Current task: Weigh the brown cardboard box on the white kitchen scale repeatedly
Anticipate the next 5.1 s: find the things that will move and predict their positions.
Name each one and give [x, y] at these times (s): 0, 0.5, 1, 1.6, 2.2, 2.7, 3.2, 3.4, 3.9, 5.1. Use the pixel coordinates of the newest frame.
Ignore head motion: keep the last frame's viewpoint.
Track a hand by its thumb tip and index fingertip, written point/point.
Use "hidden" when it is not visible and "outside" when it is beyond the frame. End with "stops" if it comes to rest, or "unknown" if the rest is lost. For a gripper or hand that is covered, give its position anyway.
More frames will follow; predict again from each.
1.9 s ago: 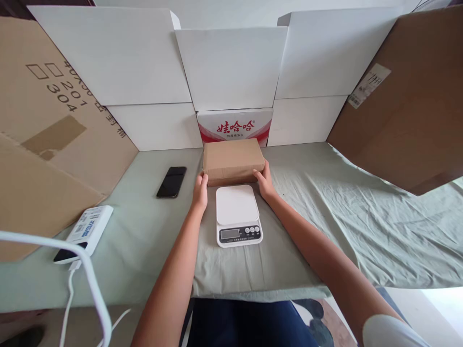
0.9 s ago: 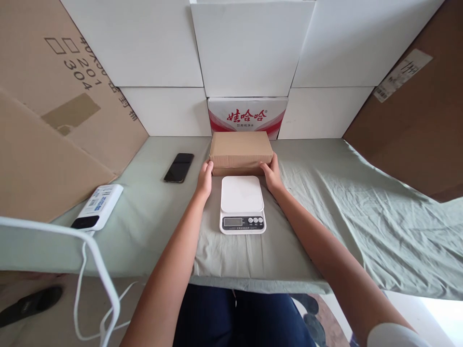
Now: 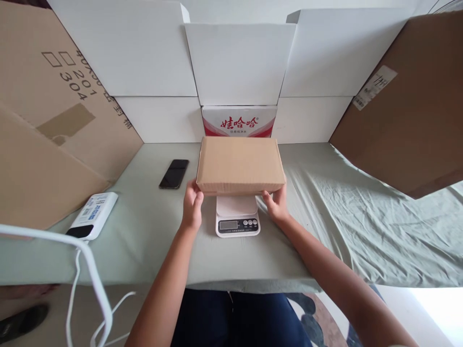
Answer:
small brown cardboard box: [240, 166] [242, 183] [240, 182] [239, 181] [239, 181] [239, 181] [238, 182] [238, 182] [236, 165] [231, 159]
left hand: [201, 192]/[202, 180] [201, 209]/[204, 196] [200, 207]/[203, 195] [187, 202]/[187, 194] [191, 201]/[191, 196] [194, 201]/[195, 197] [194, 202]/[198, 192] [196, 203]/[202, 191] [197, 185]/[202, 178] [209, 172]/[210, 166]
right hand: [263, 192]/[272, 170] [267, 204]/[274, 181] [267, 202]/[276, 179] [299, 192]/[303, 174] [298, 189]/[291, 180] [291, 188]/[282, 183] [288, 189]/[277, 183] [283, 192]/[274, 180] [278, 180]/[270, 167] [254, 172]/[257, 159]

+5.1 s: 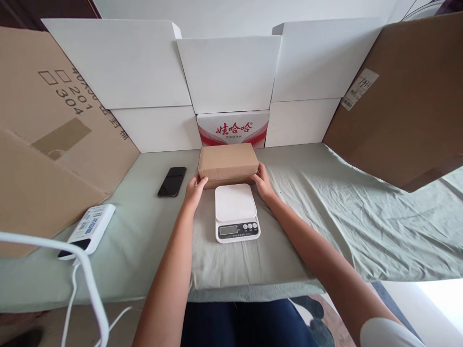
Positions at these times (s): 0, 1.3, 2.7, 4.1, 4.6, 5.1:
small brown cardboard box: [228, 164] [228, 162] [235, 185] stops
left hand: [207, 177]/[207, 171] [207, 176]/[208, 173] [202, 210]/[201, 200] [190, 212]/[188, 198] [193, 212]/[196, 201] [194, 212]/[197, 203]
right hand: [251, 175]/[253, 162] [251, 176]/[252, 163] [271, 208]/[278, 183] [278, 199]/[275, 186] [277, 199]/[273, 189] [278, 199]/[272, 189]

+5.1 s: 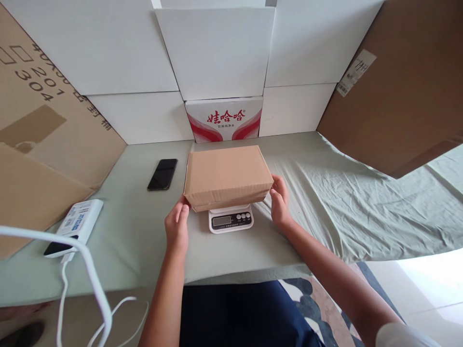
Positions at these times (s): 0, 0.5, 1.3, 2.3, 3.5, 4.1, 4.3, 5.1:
small brown cardboard box: [227, 176] [226, 162] [222, 152] [223, 152] [227, 176] stops
right hand: [270, 188]/[265, 178] [265, 177]/[264, 163] [249, 162]/[253, 151] [248, 163]/[247, 151] [262, 200]/[264, 179] [264, 197]/[267, 177] [279, 186]/[284, 171] [274, 186]/[274, 175]

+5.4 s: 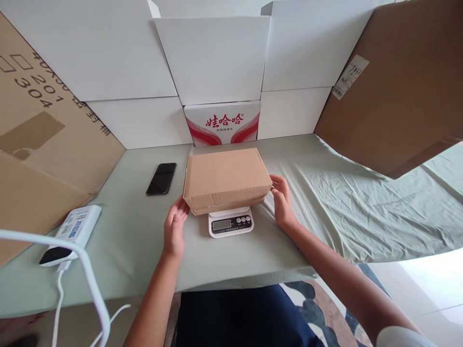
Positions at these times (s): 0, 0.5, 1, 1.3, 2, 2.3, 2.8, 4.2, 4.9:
small brown cardboard box: [226, 179] [227, 179] [227, 180] [227, 179] [224, 151] [224, 152] [222, 156] [221, 152] [224, 180]
left hand: [177, 212]/[184, 195] [179, 212]/[187, 196] [180, 212]/[188, 198] [182, 211]/[189, 197] [177, 177]/[187, 171] [191, 166]/[198, 166] [169, 166]/[180, 162] [186, 167]/[192, 162] [180, 215]/[188, 199]
right hand: [272, 189]/[269, 179] [270, 189]/[267, 180] [268, 189]/[265, 180] [268, 189]/[265, 180] [256, 171]/[258, 154] [247, 162]/[251, 150] [256, 159]/[262, 149] [245, 168]/[249, 150] [261, 200]/[261, 176]

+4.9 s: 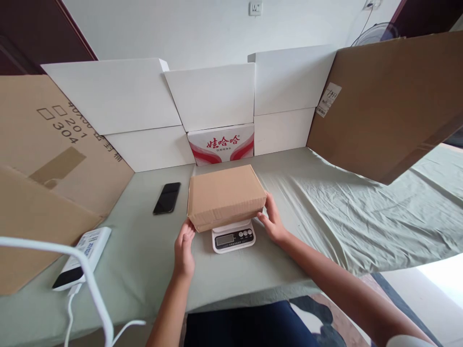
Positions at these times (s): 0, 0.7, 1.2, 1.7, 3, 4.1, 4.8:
small brown cardboard box: [225, 196] [226, 196] [226, 195] [225, 195] [222, 171] [226, 196] [225, 196]
left hand: [185, 231]/[192, 215] [184, 231]/[190, 214] [184, 229]/[191, 213] [186, 228]/[195, 215] [178, 183]/[192, 177] [177, 236]/[190, 215] [172, 239]/[182, 213]
right hand: [259, 212]/[258, 190] [261, 209]/[261, 189] [265, 203]/[263, 187] [261, 206]/[258, 187] [248, 177]/[248, 167] [257, 212]/[259, 186] [265, 207]/[267, 182]

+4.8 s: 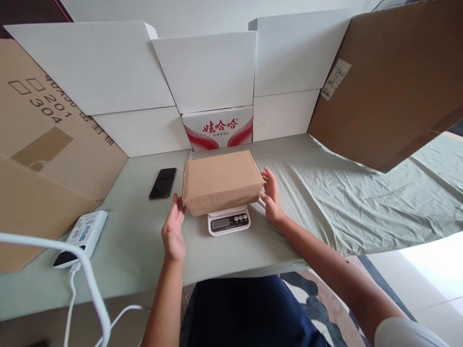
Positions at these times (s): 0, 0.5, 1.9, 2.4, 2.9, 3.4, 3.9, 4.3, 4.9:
small brown cardboard box: [221, 181] [223, 182] [219, 159] [220, 157] [216, 179] [219, 180] [219, 180] [219, 180] [218, 156]
left hand: [167, 222]/[177, 198] [175, 218]/[189, 203] [162, 173]/[178, 167] [174, 174]/[193, 169] [160, 228]/[184, 202] [165, 227]/[185, 203] [167, 217]/[179, 202] [174, 219]/[187, 204] [184, 170]/[196, 169]
right hand: [261, 193]/[264, 169] [258, 195]/[256, 173] [253, 162]/[258, 152] [241, 169]/[243, 154] [250, 202]/[251, 176] [252, 199]/[252, 178] [264, 186]/[261, 174] [255, 194]/[253, 176] [241, 166]/[243, 155]

